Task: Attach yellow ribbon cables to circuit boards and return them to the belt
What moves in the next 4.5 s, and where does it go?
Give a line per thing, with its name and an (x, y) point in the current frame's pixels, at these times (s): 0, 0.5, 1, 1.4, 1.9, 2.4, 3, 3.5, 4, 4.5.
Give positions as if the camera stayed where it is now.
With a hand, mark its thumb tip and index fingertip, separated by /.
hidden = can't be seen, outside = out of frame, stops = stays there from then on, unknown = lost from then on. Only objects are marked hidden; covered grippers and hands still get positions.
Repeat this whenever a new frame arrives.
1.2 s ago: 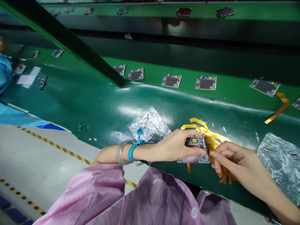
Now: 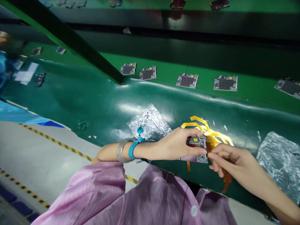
grey circuit board: (195, 150) (197, 148) (216, 137) (242, 108) outside stops
grey circuit board: (187, 81) (187, 81) (187, 81) (209, 65) (173, 105) (197, 138) (208, 150) (200, 157) (195, 158) (194, 157)
yellow ribbon cable: (226, 174) (217, 149) (230, 140) (250, 117) (288, 108) stops
yellow ribbon cable: hidden hidden hidden hidden (219, 129) (244, 149) (240, 153) (229, 157) (218, 164) (219, 164)
left hand: (207, 154)/(203, 147) (211, 150)/(195, 144) (202, 90)/(209, 69) (201, 71)/(198, 71) (173, 105)/(162, 106) (199, 136)/(186, 132) (210, 150)/(198, 139) (214, 151)/(207, 144) (207, 159)/(209, 146) (207, 157)/(199, 147)
right hand: (208, 155)/(213, 167) (217, 146)/(212, 164) (224, 143)/(222, 149) (249, 117)/(242, 122) (209, 127)/(210, 128) (229, 130)/(225, 128) (222, 143)/(219, 142) (219, 152)/(220, 160) (209, 160)/(212, 167) (206, 166)/(209, 165)

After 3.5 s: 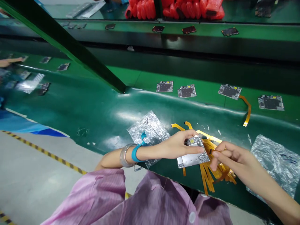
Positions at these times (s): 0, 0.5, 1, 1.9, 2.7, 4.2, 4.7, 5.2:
grey circuit board: (193, 153) (189, 155) (189, 154) (227, 137) (287, 94) stops
grey circuit board: (187, 91) (187, 91) (187, 91) (216, 95) (172, 107) (173, 123) (175, 124) (187, 143)
yellow ribbon cable: (214, 148) (207, 156) (208, 157) (273, 152) (257, 104) stops
yellow ribbon cable: hidden hidden hidden hidden hidden (198, 133) (201, 136) (226, 141)
left hand: (207, 151)/(201, 146) (202, 159)/(203, 148) (202, 158)/(195, 149) (211, 102)/(215, 90) (172, 104)/(166, 104) (177, 123)/(172, 123) (178, 124)/(173, 124) (197, 144)/(190, 133)
right hand: (212, 152)/(214, 161) (203, 160)/(207, 167) (201, 165)/(205, 166) (234, 145)/(230, 146) (190, 127)/(191, 124) (197, 133)/(197, 133) (195, 134)/(196, 137) (202, 141)/(205, 139)

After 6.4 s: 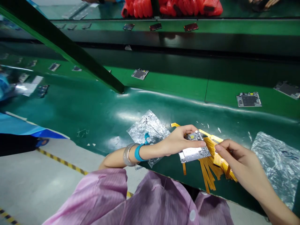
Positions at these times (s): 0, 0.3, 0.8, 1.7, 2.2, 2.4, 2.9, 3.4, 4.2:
grey circuit board: (194, 148) (193, 146) (192, 144) (194, 147) (191, 146) (190, 148) (191, 143) (227, 116) (274, 80)
grey circuit board: (140, 74) (140, 74) (140, 74) (140, 74) (140, 74) (140, 74) (140, 74) (140, 74) (174, 78)
yellow ribbon cable: (218, 153) (216, 149) (219, 157) (216, 151) (213, 150) (212, 151) (209, 147) (235, 129) (275, 101)
left hand: (208, 146)/(199, 139) (204, 146)/(197, 141) (203, 145)/(195, 141) (203, 150)/(197, 145) (202, 151)/(192, 143) (201, 152)/(198, 146) (201, 142)/(201, 141) (170, 83)/(170, 80) (180, 85)/(180, 74)
right hand: (215, 146)/(217, 155) (214, 144)/(212, 141) (214, 146)/(214, 148) (206, 152)/(205, 155) (202, 151)/(202, 155) (202, 154)/(200, 156) (206, 142)/(198, 146) unknown

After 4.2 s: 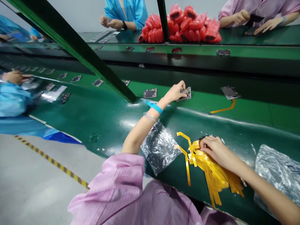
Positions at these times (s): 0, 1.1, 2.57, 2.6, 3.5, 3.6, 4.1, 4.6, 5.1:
grey circuit board: (184, 94) (207, 150) (206, 155) (206, 155) (202, 151) (200, 149) (228, 91) stops
grey circuit board: (126, 83) (126, 83) (126, 83) (126, 83) (126, 83) (126, 83) (126, 83) (155, 89) (167, 109)
yellow ribbon cable: (202, 146) (236, 150) (227, 156) (227, 156) (219, 149) (219, 146) (239, 104) stops
left hand: (186, 97)/(186, 89) (208, 150)/(198, 147) (215, 157)/(209, 153) (215, 157)/(209, 154) (213, 154)/(205, 153) (211, 143)/(206, 144) (166, 92)/(165, 85) (159, 92)/(157, 87) (180, 109)/(172, 106)
right hand: (202, 147)/(204, 152) (215, 144)/(215, 147) (218, 156)/(223, 167) (218, 156)/(222, 167) (210, 156)/(207, 159) (207, 153)/(206, 153) (235, 95)/(241, 93) (200, 143)/(199, 145) (181, 134)/(181, 135)

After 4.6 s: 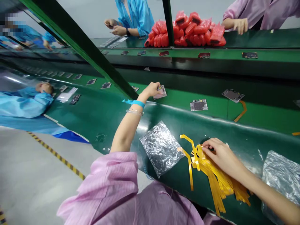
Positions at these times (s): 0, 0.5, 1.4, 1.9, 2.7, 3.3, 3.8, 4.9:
grey circuit board: (160, 92) (179, 112) (175, 125) (181, 130) (183, 130) (230, 159) (236, 168) (205, 168)
yellow ribbon cable: hidden (185, 137) (188, 139) (190, 140) (203, 118) (287, 165) hidden (228, 173)
left hand: (163, 95)/(161, 90) (184, 112)/(176, 109) (179, 125)/(171, 122) (180, 129)/(172, 127) (181, 126)/(172, 126) (207, 146)/(194, 145) (216, 148)/(204, 144) (216, 172)/(213, 165)
right hand: (204, 146)/(202, 148) (184, 136)/(184, 138) (187, 139)/(186, 138) (189, 141)/(186, 141) (203, 106)/(202, 108) (213, 143)/(218, 149) (224, 154)/(224, 145) (215, 172)/(221, 181)

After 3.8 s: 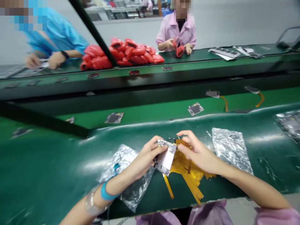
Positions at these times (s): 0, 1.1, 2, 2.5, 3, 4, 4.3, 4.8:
grey circuit board: (165, 156) (141, 170) (148, 167) (151, 167) (152, 167) (173, 102) stops
grey circuit board: (70, 121) (70, 121) (70, 121) (70, 121) (70, 121) (70, 121) (70, 121) (110, 118)
yellow ribbon cable: (183, 144) (160, 164) (167, 162) (163, 162) (164, 162) (180, 109) stops
left hand: (170, 145)/(164, 147) (175, 166)/(174, 161) (175, 170)/(178, 159) (177, 170)/(178, 162) (177, 171)/(175, 164) (141, 122)/(143, 126) (127, 119)/(127, 115) (121, 122)/(118, 113)
right hand: (176, 148)/(176, 140) (175, 167)/(184, 171) (179, 168)/(186, 175) (177, 169)/(184, 177) (176, 169)/(184, 178) (199, 99)/(199, 99) (192, 128)/(191, 126) (171, 151)/(170, 152)

